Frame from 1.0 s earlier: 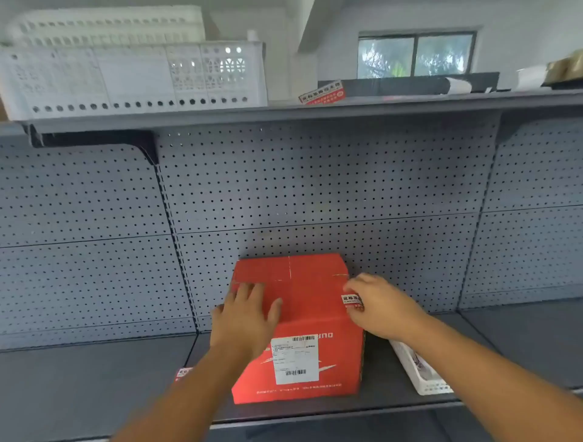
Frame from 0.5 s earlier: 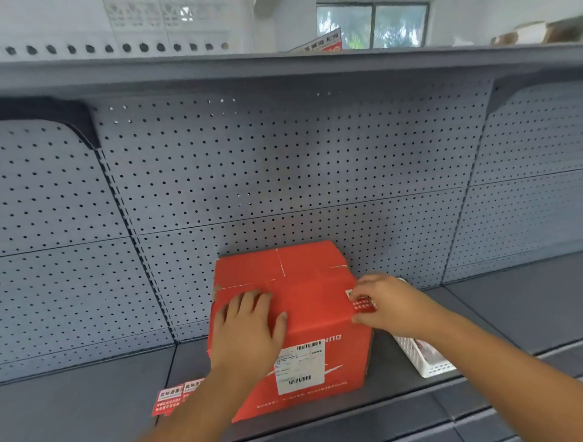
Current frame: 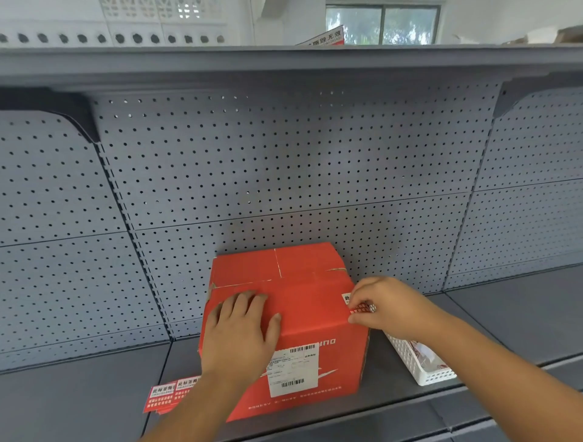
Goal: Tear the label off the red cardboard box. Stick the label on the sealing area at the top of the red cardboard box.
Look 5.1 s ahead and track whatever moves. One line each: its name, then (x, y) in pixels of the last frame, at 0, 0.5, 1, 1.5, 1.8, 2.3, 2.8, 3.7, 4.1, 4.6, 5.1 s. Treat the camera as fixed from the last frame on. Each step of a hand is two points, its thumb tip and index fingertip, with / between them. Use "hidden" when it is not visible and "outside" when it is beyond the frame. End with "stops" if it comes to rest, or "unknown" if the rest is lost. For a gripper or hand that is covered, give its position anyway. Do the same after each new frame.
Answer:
red and white seal label: (358, 304) (350, 300) (351, 301) (360, 299) (374, 296) (387, 308) (365, 259) (278, 251) (280, 257) (280, 270) (282, 272)
left hand: (275, 314)/(264, 301) (275, 315)/(264, 300) (274, 315)/(264, 301) (274, 315)/(264, 301) (275, 315)/(265, 302) (275, 314)/(265, 301) (281, 297)/(284, 289) (262, 248)/(269, 252) (262, 251)/(254, 271) (265, 267)/(259, 285) (266, 269)/(259, 285)
right hand: (347, 320)/(348, 309) (350, 311)/(350, 311) (360, 309)/(369, 314) (368, 300)/(377, 311) (393, 298)/(396, 310) (415, 309)/(421, 322) (365, 258)/(362, 264) (293, 242)/(299, 255) (292, 248)/(302, 263) (292, 261)/(305, 275) (291, 263)/(302, 274)

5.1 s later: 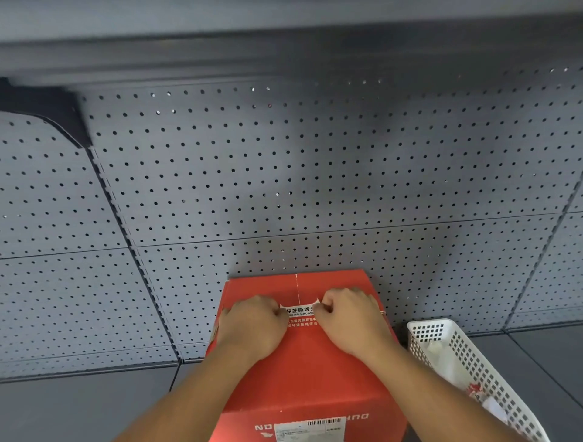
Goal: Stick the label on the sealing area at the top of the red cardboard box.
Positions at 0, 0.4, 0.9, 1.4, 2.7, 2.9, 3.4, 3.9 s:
left hand: (282, 306)/(273, 325) (283, 309)/(269, 324) (290, 321)/(304, 302) (293, 330)/(286, 309) (298, 341)/(308, 325) (292, 340)/(296, 336) (292, 338)/(295, 321) (291, 339)/(290, 304)
right hand: (315, 301)/(327, 316) (315, 305)/(325, 312) (315, 310)/(302, 306) (320, 318)/(320, 295) (315, 338)/(305, 323) (323, 332)/(322, 332) (315, 332)/(311, 307) (315, 327)/(316, 301)

